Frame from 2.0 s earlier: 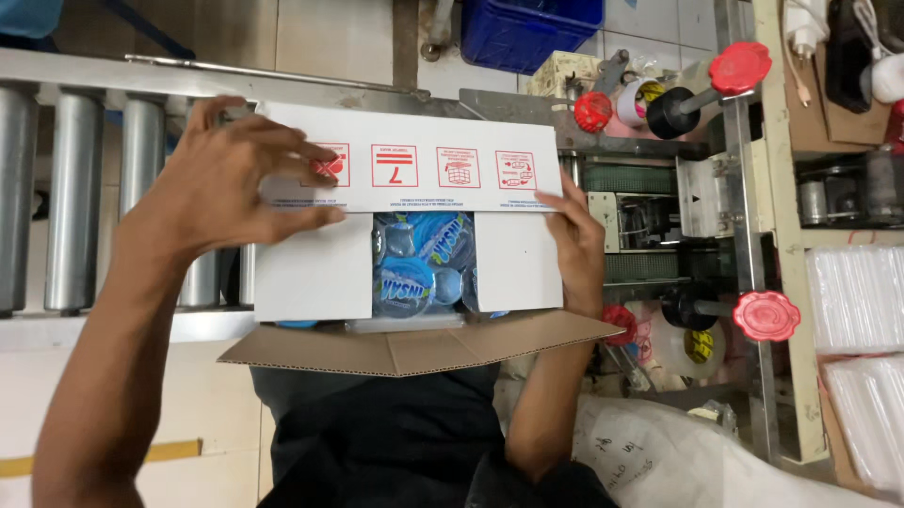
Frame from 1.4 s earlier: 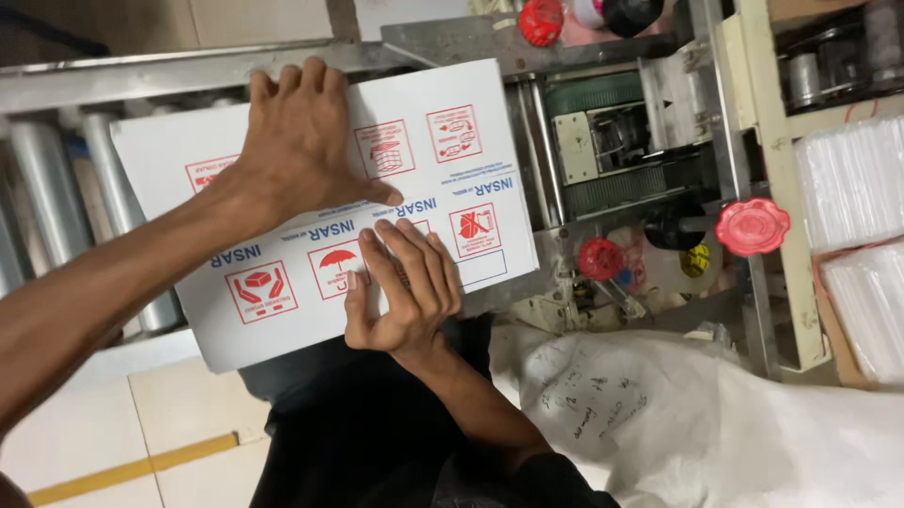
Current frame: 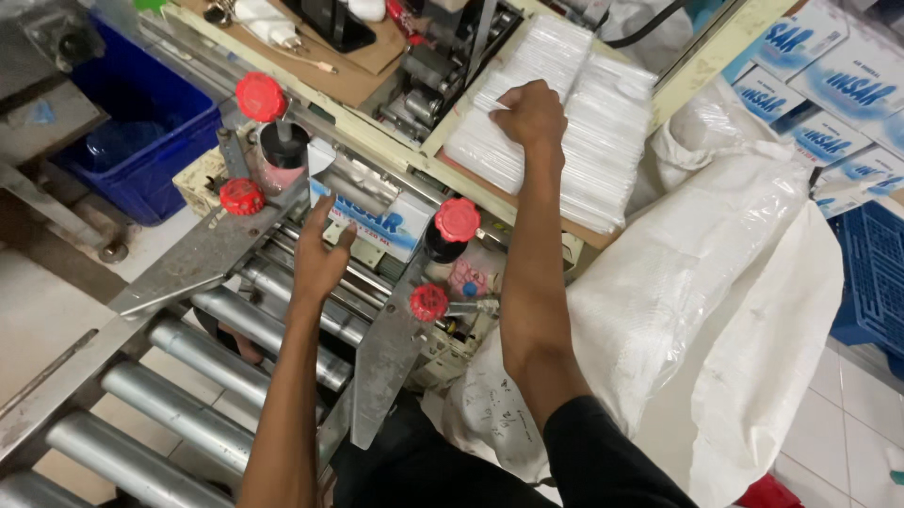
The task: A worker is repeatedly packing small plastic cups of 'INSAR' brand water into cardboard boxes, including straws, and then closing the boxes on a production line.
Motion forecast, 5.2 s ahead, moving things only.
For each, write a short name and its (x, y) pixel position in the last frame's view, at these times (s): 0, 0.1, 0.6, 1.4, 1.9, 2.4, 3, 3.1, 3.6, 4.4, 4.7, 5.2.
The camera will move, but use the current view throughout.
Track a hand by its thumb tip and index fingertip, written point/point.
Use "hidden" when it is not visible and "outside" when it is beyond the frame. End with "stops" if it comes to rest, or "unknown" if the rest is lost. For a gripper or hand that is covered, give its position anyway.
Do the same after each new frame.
bundle of clear wrapped straws: (506, 120) (508, 119) (492, 115) (174, 397) (161, 428) (163, 427) (161, 421) (164, 423) (154, 452) (169, 440) (178, 433) (175, 432)
left hand: (355, 232)/(335, 201) (339, 256)/(328, 224) (169, 384)/(138, 352) (165, 432)/(147, 421) (202, 435)/(181, 431) (198, 434)/(170, 418) (192, 436)/(179, 417) (198, 432)/(168, 415) (185, 432)/(144, 428) (134, 447)/(160, 446) (136, 447)/(169, 442) (132, 451)/(165, 449)
right hand: (490, 117)/(507, 102) (522, 106)/(524, 95) (512, 115)/(504, 82) (146, 436)/(162, 425) (134, 496)/(106, 468) (140, 482)/(114, 467) (138, 485)/(144, 478) (140, 478)/(145, 471) (207, 443)/(195, 437) (202, 446)/(195, 438) (208, 446)/(200, 432) (202, 447)/(191, 430)

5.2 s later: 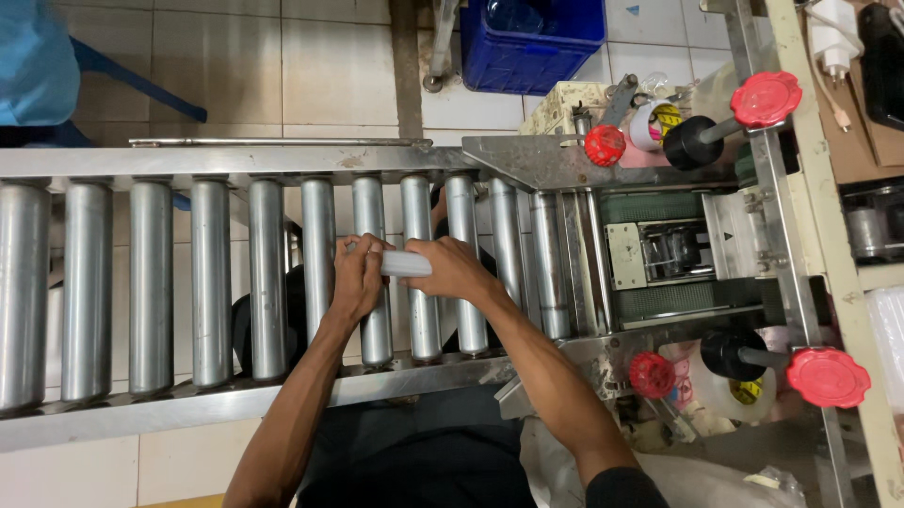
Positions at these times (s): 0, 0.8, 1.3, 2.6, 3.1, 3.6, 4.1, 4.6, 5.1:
bundle of clear wrapped straws: (403, 264) (406, 258) (402, 250) (399, 255) (398, 255) (404, 255) (403, 255) (407, 256) (407, 245)
left hand: (376, 250)/(387, 267) (383, 248)/(392, 249) (383, 246)/(388, 244) (376, 244)/(388, 249) (373, 242)/(383, 246) (386, 242)/(387, 241) (384, 242)/(385, 245) (379, 241)/(384, 240) (375, 240)/(378, 234)
right hand: (406, 292)/(409, 272) (421, 275)/(430, 273) (414, 272)/(425, 265) (410, 275)/(402, 253) (400, 289)/(406, 256) (405, 290)/(402, 252) (410, 294)/(412, 259) (407, 266)/(406, 242) (416, 260)/(422, 218)

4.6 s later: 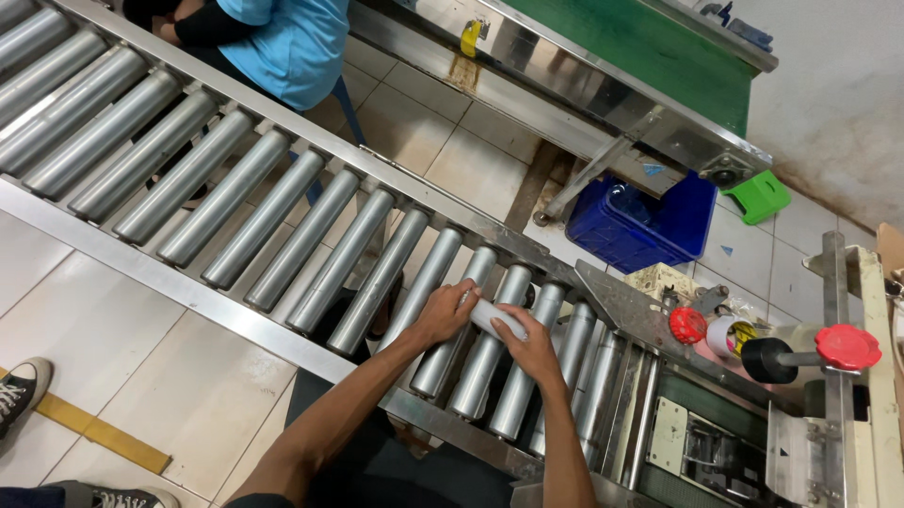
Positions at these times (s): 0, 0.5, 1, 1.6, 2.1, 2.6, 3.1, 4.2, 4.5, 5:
bundle of clear wrapped straws: (496, 320) (501, 312) (494, 318) (490, 319) (492, 316) (509, 286) (580, 279) (453, 219) (378, 357) (468, 411)
white INSAR cardboard box: hidden hidden hidden hidden hidden hidden (130, 104) (347, 223) (432, 267) (520, 314)
left hand: (484, 295)/(484, 299) (482, 294)/(483, 292) (484, 298)/(482, 301) (488, 300)/(482, 304) (489, 300)/(487, 304) (496, 279)/(493, 262) (180, 38)/(131, 45) (262, 278)/(234, 333) (401, 415)/(363, 436) (438, 507)/(455, 498)
right hand: (492, 327)/(498, 310) (503, 326)/(521, 299) (490, 342)/(500, 321) (484, 346)/(498, 335) (493, 336)/(498, 326) (514, 317)/(519, 313) (575, 309)/(583, 300) (502, 259)/(498, 214) (409, 400)/(401, 370) (544, 401)/(514, 371)

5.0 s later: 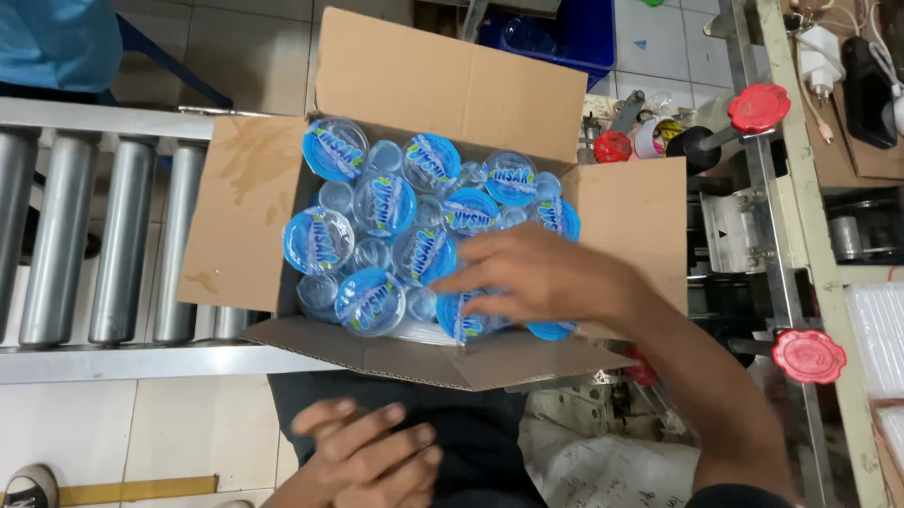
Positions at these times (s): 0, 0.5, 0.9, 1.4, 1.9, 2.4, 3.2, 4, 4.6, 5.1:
white INSAR cardboard box: (431, 233) (439, 240) (435, 268) (437, 267) (447, 271) (564, 264) (654, 244) (735, 287) hidden hidden
bundle of clear wrapped straws: hidden hidden hidden hidden hidden hidden outside (601, 262) (375, 222) (380, 255)
left hand: (415, 466)/(431, 445) (345, 153)/(341, 129) (352, 198)/(341, 161) (355, 278)/(348, 225) (487, 260)/(457, 160) (607, 260)/(587, 178) (653, 279)/(659, 226) (493, 222)/(498, 175) (417, 222)/(418, 228) (424, 247)/(371, 191)
right hand: (489, 308)/(450, 291) (559, 213)/(575, 174) (531, 211)/(548, 164) (572, 249)/(565, 246) (418, 350)/(438, 303) (605, 321)/(593, 300) (766, 322)/(742, 315) (857, 255)/(851, 270) (405, 263)/(422, 216) (415, 272)/(423, 250)

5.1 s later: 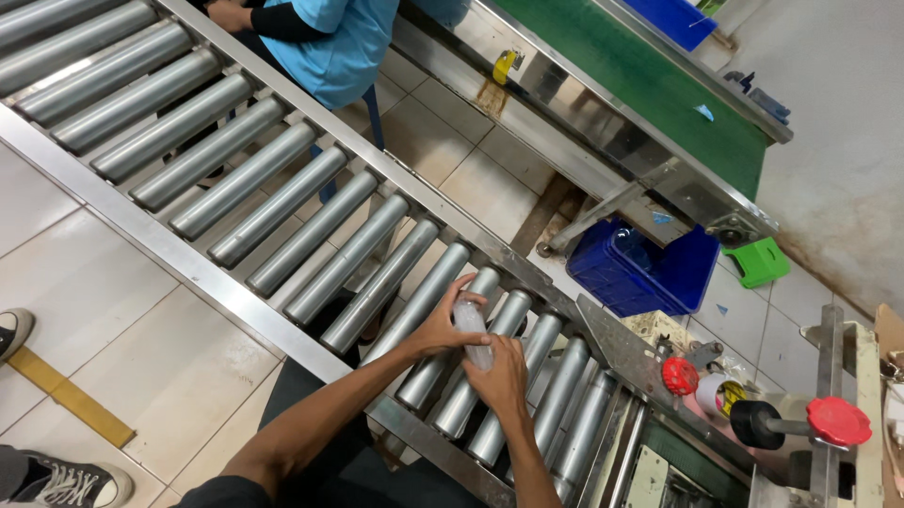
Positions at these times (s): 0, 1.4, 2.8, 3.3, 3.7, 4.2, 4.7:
bundle of clear wrapped straws: (473, 333) (490, 341) (482, 342) stops
left hand: (498, 351)/(482, 284) (491, 328)/(483, 331) (475, 322)/(480, 332) stops
right hand: (468, 367)/(484, 354) (479, 362)/(489, 372) (474, 368)/(484, 364) stops

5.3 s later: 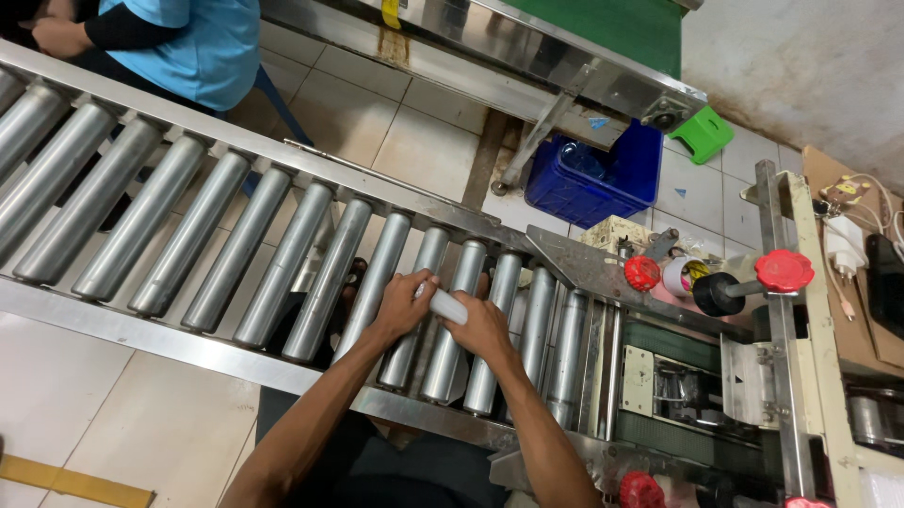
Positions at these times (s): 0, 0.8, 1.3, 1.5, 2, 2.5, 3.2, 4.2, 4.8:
bundle of clear wrapped straws: (444, 303) (443, 277) (445, 283) (450, 280) (556, 223) (154, 413) (512, 464) stops
white INSAR cardboard box: hidden outside outside outside outside (252, 259) (550, 308) (486, 346) (480, 345)
left hand: (442, 282)/(439, 295) (409, 239)/(404, 236) outside outside (192, 198)/(168, 173) (206, 374)/(208, 409) (350, 303)/(352, 279) (429, 280)/(420, 219) (382, 253)/(398, 262)
right hand: (444, 327)/(447, 310) (470, 294)/(474, 274) (468, 293)/(470, 276) (475, 290)/(478, 272) (605, 242)/(612, 225) (329, 320)/(305, 297) (758, 299)/(787, 286) (565, 308)/(600, 277) (604, 329)/(601, 309)

